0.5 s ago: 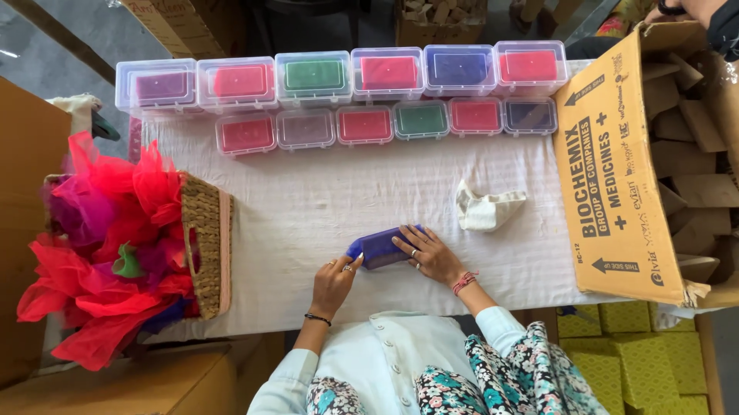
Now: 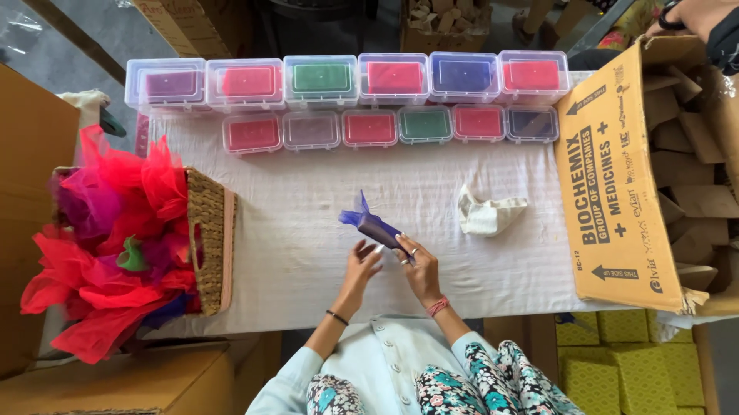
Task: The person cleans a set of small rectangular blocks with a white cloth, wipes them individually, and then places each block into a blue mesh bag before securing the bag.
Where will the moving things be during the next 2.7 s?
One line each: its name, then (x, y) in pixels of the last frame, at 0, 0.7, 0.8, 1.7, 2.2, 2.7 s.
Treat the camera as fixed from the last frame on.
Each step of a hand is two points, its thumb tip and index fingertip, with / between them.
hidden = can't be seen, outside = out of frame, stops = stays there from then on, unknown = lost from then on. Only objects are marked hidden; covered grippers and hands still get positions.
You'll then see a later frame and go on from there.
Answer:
block wrapped in blue mesh: (378, 231) (379, 237) (381, 236) (385, 257) stops
left hand: (371, 250)/(360, 242) (380, 232)/(386, 218) (383, 235)/(389, 218) (366, 236)/(374, 235) (375, 244)/(370, 234) (382, 249)/(377, 223)
right hand: (395, 253)/(397, 237) (398, 242)/(416, 217) (394, 246)/(405, 225) (386, 268)/(389, 258) (383, 263)/(387, 254) (381, 262)/(386, 245)

